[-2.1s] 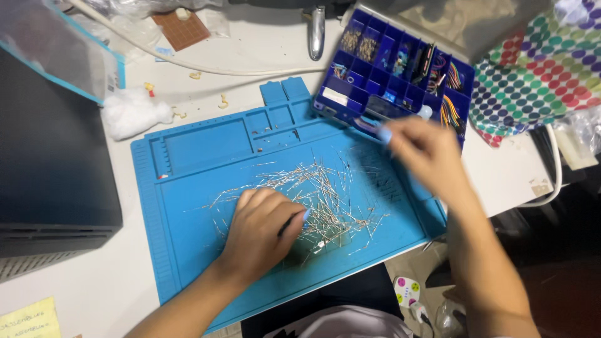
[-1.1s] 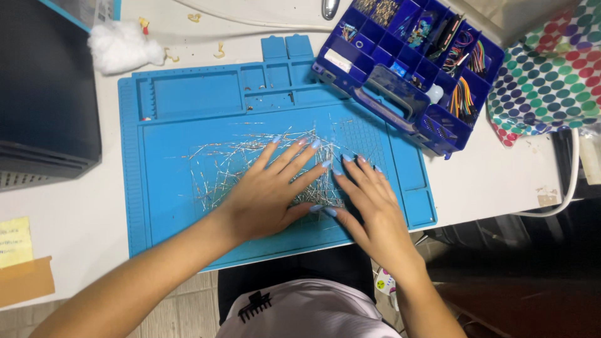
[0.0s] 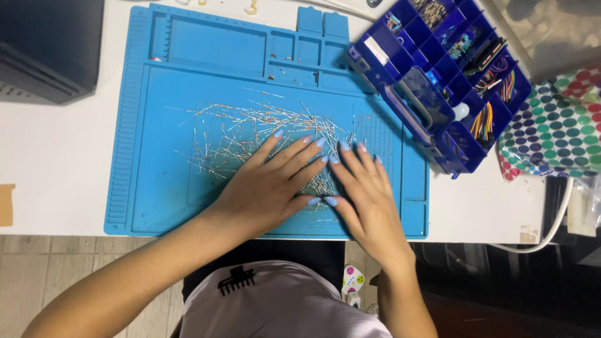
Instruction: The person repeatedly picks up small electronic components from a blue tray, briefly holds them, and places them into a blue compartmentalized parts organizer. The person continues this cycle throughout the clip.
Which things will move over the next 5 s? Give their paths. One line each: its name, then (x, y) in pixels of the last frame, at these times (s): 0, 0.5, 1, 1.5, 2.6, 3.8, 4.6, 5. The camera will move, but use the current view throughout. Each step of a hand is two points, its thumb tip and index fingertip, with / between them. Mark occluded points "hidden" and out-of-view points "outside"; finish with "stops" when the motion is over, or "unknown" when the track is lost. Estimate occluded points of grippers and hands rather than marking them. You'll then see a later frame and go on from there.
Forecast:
small wire-lead component: hidden hidden hidden (329, 191) (358, 178) (457, 23) hidden hidden
left hand: (314, 198)/(326, 158) (296, 200)/(295, 153) (306, 207)/(305, 187) (323, 192)/(318, 186) (343, 196)/(337, 179) (319, 193)/(318, 193) (309, 184)/(316, 186) (310, 177)/(319, 190)
right hand: (326, 198)/(329, 162) (325, 207)/(323, 169) (349, 209)/(352, 185) (351, 207)/(355, 191) (374, 176)/(372, 175) (471, 15)/(472, 19) (345, 209)/(350, 190) (344, 196)/(347, 191)

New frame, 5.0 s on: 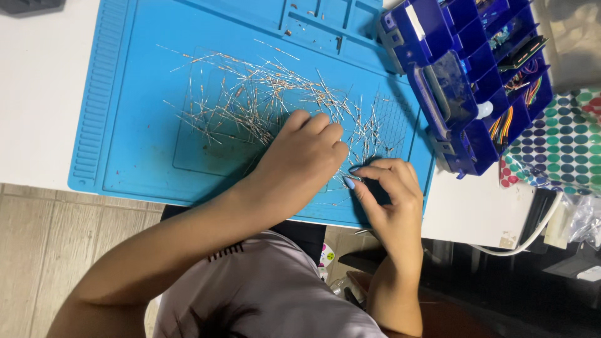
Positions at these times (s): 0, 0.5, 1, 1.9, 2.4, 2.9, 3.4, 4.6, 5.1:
small black diode with wire leads: hidden (357, 174) (374, 170) (376, 185) (372, 196) (369, 194) (363, 196) (376, 208) (370, 208)
left hand: (317, 153)/(326, 169) (340, 160)/(330, 170) (332, 159)/(329, 162) (371, 184)/(374, 176) (366, 189)/(373, 187) (365, 195)/(367, 192) (357, 188)/(360, 191) (369, 201)/(370, 195) (357, 196)/(358, 194)
right hand: (350, 179)/(355, 174) (355, 185)/(366, 169) (384, 171)/(381, 168) (379, 186)/(380, 183) (370, 199)/(370, 200) (369, 197)/(368, 194) (366, 198)/(365, 195) (372, 205)/(380, 203) (375, 209)/(377, 207)

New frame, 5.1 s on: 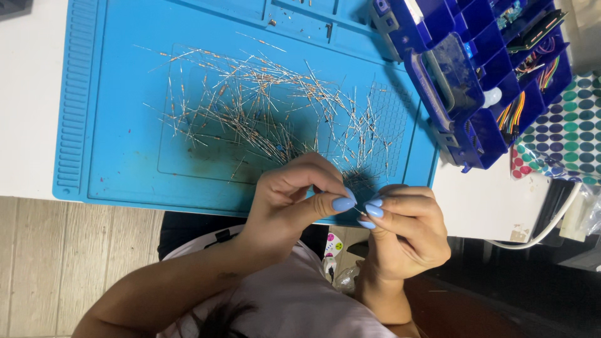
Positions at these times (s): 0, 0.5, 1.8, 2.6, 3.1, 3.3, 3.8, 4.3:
small black diode with wire leads: (362, 213) (368, 220) (368, 222) (367, 225) (365, 223) (361, 222) (368, 228) (373, 229)
left hand: (347, 201)/(348, 199) (364, 226)/(367, 206) (360, 224)/(364, 212) (360, 213)/(359, 215) (350, 208)/(353, 209) (348, 207)/(350, 207) (360, 220)/(359, 220) (349, 228)/(351, 217)
right hand: (368, 213)/(371, 211) (372, 219)/(367, 216) (366, 215)/(370, 213) (364, 228)/(368, 219) (373, 226)/(371, 224) (363, 228)/(382, 200) (374, 224)/(370, 222) (381, 236)/(379, 227)

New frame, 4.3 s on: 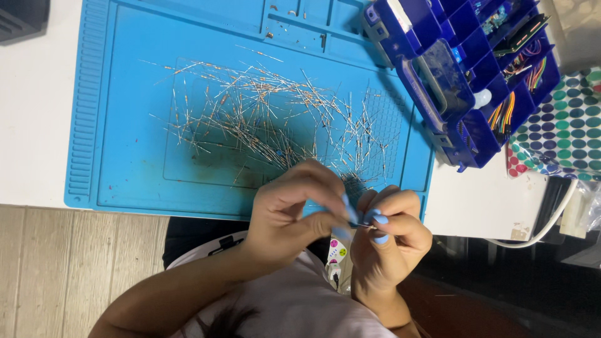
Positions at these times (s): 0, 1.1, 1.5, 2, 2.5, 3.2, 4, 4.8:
left hand: (345, 224)/(347, 214) (344, 231)/(348, 231) (361, 222)/(363, 224) (348, 215)/(353, 221) (363, 231)/(363, 215) (355, 210)/(355, 222) (349, 230)/(347, 207) (352, 210)/(350, 221)
right hand: (377, 232)/(375, 224) (380, 233)/(374, 231) (372, 230)/(366, 231) (373, 230)/(368, 230) (378, 230)/(373, 225) (368, 223)/(365, 222) stops

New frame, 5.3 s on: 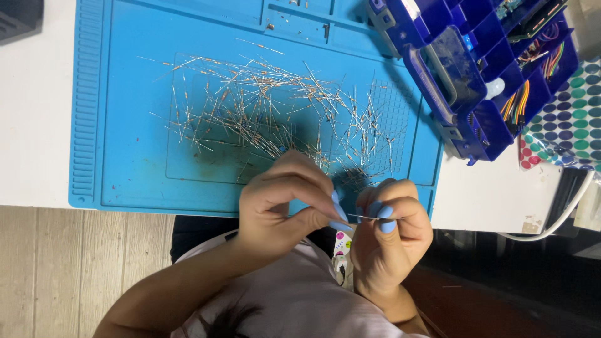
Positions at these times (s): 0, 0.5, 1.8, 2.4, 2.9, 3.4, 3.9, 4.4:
pile of wire-lead electronic components: (269, 111) (269, 111) (269, 111) (269, 111) (269, 111) (269, 111) (280, 119) (290, 130)
small black diode with wire leads: (383, 220) (374, 223) (425, 177) outside hidden hidden hidden hidden
left hand: (336, 215)/(339, 216) (355, 220)/(360, 220) (354, 208)/(347, 195) (325, 187)/(327, 182) (324, 183)/(328, 178) (306, 175)/(313, 150) (315, 171)/(328, 125) (309, 140)/(308, 126)
right hand: (383, 220)/(379, 217) (375, 226)/(374, 219) (447, 172)/(438, 175) outside outside (384, 157)/(377, 121) (344, 191)/(342, 153) (349, 165)/(354, 147)

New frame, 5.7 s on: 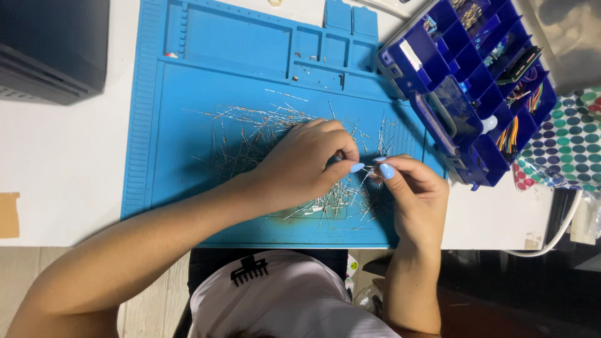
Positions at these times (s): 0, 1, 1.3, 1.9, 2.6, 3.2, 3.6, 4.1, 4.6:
small resistor with wire leads: (370, 168) (382, 159) (368, 167) (451, 117) hidden hidden hidden hidden hidden
small wire-lead component: hidden hidden hidden hidden hidden hidden (339, 135) (358, 133) (361, 136)
left hand: (350, 161)/(351, 163) (361, 160)/(365, 164) (360, 157)/(363, 165) (359, 163)/(363, 172) (317, 112)/(317, 105) (317, 134)/(316, 131) (321, 125)/(313, 131) (336, 137)/(334, 145) (350, 139)/(351, 146)
right hand: (383, 167)/(382, 163) (409, 165)/(403, 165) (370, 176)/(369, 177) (464, 110)/(460, 107) (476, 41)/(471, 62) (349, 155)/(356, 130) (350, 145)/(354, 121) (370, 131)/(366, 129) (372, 130)/(367, 132)

